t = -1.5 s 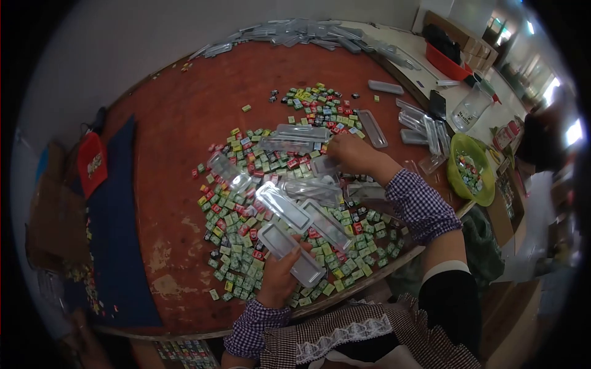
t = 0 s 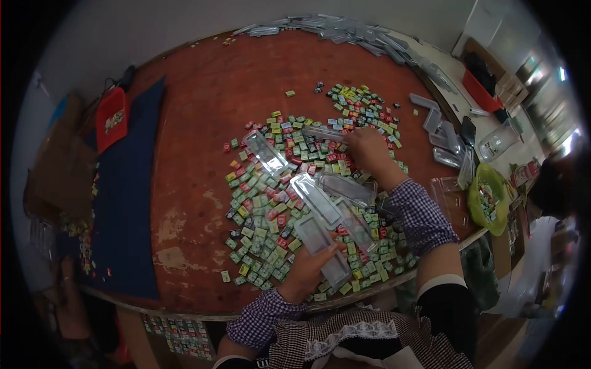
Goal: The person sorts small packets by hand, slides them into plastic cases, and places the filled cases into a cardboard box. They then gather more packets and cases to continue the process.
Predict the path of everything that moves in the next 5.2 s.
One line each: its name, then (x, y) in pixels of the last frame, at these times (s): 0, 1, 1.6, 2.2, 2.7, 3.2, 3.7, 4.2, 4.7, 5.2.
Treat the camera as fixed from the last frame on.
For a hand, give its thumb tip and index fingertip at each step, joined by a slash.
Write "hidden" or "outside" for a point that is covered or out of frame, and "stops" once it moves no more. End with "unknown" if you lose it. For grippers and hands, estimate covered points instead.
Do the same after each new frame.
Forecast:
thick stack of clear plastic cases: (323, 251) (304, 240) (295, 265) (296, 271) (345, 265) (363, 259) (346, 251) (355, 257) (345, 253) (349, 256)
shiny stack of clear plastic cases: (316, 199) (316, 199) (320, 199) (455, 177) stops
clear plastic case: (356, 226) (356, 226) (356, 226) (393, 198) hidden hidden hidden hidden hidden hidden
clear plastic case: (266, 153) (255, 216) (262, 236) stops
left hand: (331, 246)/(334, 234) (312, 232)/(311, 221) (279, 251)/(295, 240) (289, 260)/(300, 249) (351, 267)/(352, 248) (376, 279)/(373, 251) (357, 257)/(351, 238) (367, 271)/(367, 252) (353, 258)/(352, 241) (363, 265)/(358, 244)
right hand: (353, 147)/(349, 141) (358, 197)/(355, 172) (369, 199)/(365, 181) (403, 214)/(408, 202) (429, 235)/(432, 229) (366, 285)/(366, 277) (395, 248)/(393, 247) (368, 272)/(362, 271) (445, 222)/(449, 219) (362, 274)/(364, 262)

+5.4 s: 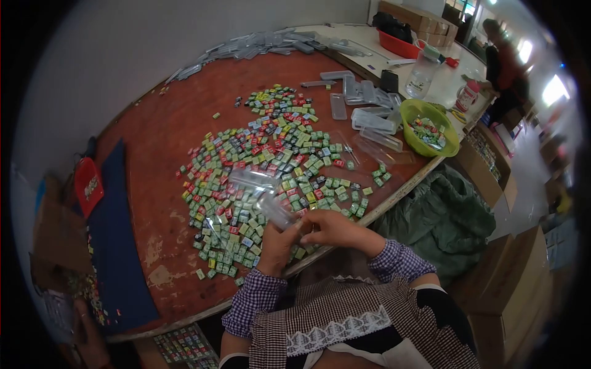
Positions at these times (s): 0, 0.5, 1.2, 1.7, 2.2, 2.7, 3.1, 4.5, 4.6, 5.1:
thick stack of clear plastic cases: (284, 218) (285, 219) (291, 217) (290, 219) (292, 218) (292, 221) (290, 221) (293, 218) stops
left hand: (298, 222)/(292, 209) (300, 226)/(295, 211) (302, 220)/(292, 202) (302, 230)/(296, 210) (302, 223)/(295, 205) (303, 227)/(300, 212) (300, 224)/(295, 211) (305, 229)/(299, 211) (309, 230)/(299, 211) (312, 232)/(305, 212)
right hand: (303, 244)/(300, 229) (305, 234)/(305, 233) (340, 204)/(341, 193) (308, 235)/(307, 236) (327, 201)/(327, 191) (309, 232)/(305, 234) (334, 192)/(335, 188) (313, 236)/(311, 235) (317, 228)/(316, 226) (316, 247)/(313, 234)

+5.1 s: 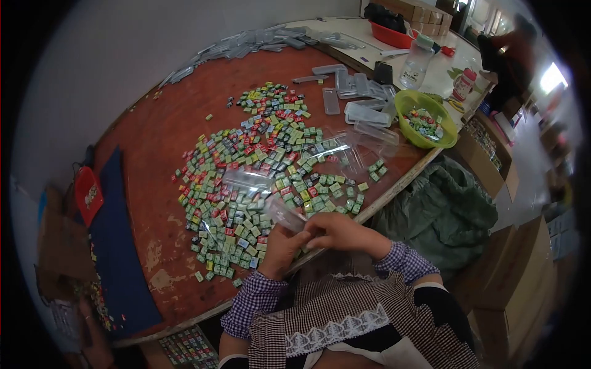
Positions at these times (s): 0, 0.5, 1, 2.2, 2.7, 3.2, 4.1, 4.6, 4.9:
left hand: (306, 232)/(299, 211) (299, 228)/(297, 213) (304, 234)/(303, 216) (295, 222)/(294, 218) (298, 223)/(299, 218) (285, 216)/(291, 215) (290, 220)/(290, 211) stops
right hand: (311, 246)/(307, 233) (370, 172)/(371, 164) (311, 245)/(308, 237) (317, 206)/(317, 207) (313, 187)/(309, 177) (331, 149)/(339, 136) (349, 147)/(349, 141) (305, 235)/(301, 233) (340, 148)/(342, 134)

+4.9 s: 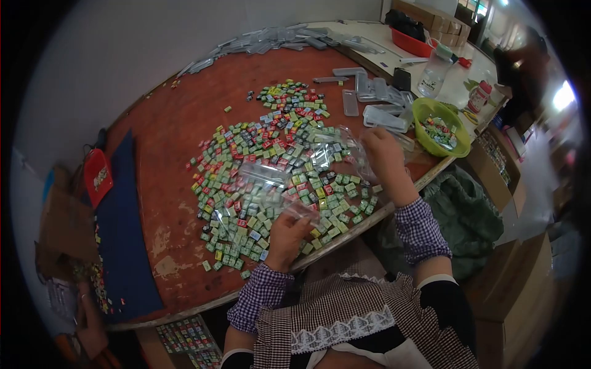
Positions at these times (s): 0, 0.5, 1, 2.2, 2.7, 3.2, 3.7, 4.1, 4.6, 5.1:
thin stack of clear plastic cases: (264, 173) (264, 173) (264, 173) (262, 175) (271, 189) (277, 196) (281, 196) (281, 201) (274, 197) (285, 194)
left hand: (307, 218)/(306, 207) (313, 224)/(315, 215) (310, 221)/(309, 210) (271, 220)/(275, 211) (275, 202)/(277, 193) (284, 214)/(290, 204) (293, 214)/(289, 199) (292, 221)/(293, 208) (289, 211)/(287, 200) (294, 210)/(291, 198)
right hand: (359, 149)/(362, 135) (319, 233)/(315, 229) (321, 236)/(316, 225) (294, 189)/(288, 170) (288, 203)/(285, 192) (295, 223)/(292, 223) (337, 178)/(337, 164) (302, 226)/(302, 227) (345, 169)/(346, 150) (397, 135)/(401, 124)

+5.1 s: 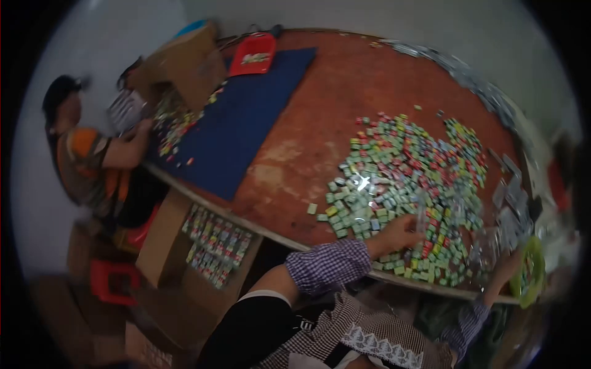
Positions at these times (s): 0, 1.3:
right hand: (507, 249)/(514, 243) (415, 250)/(417, 242)

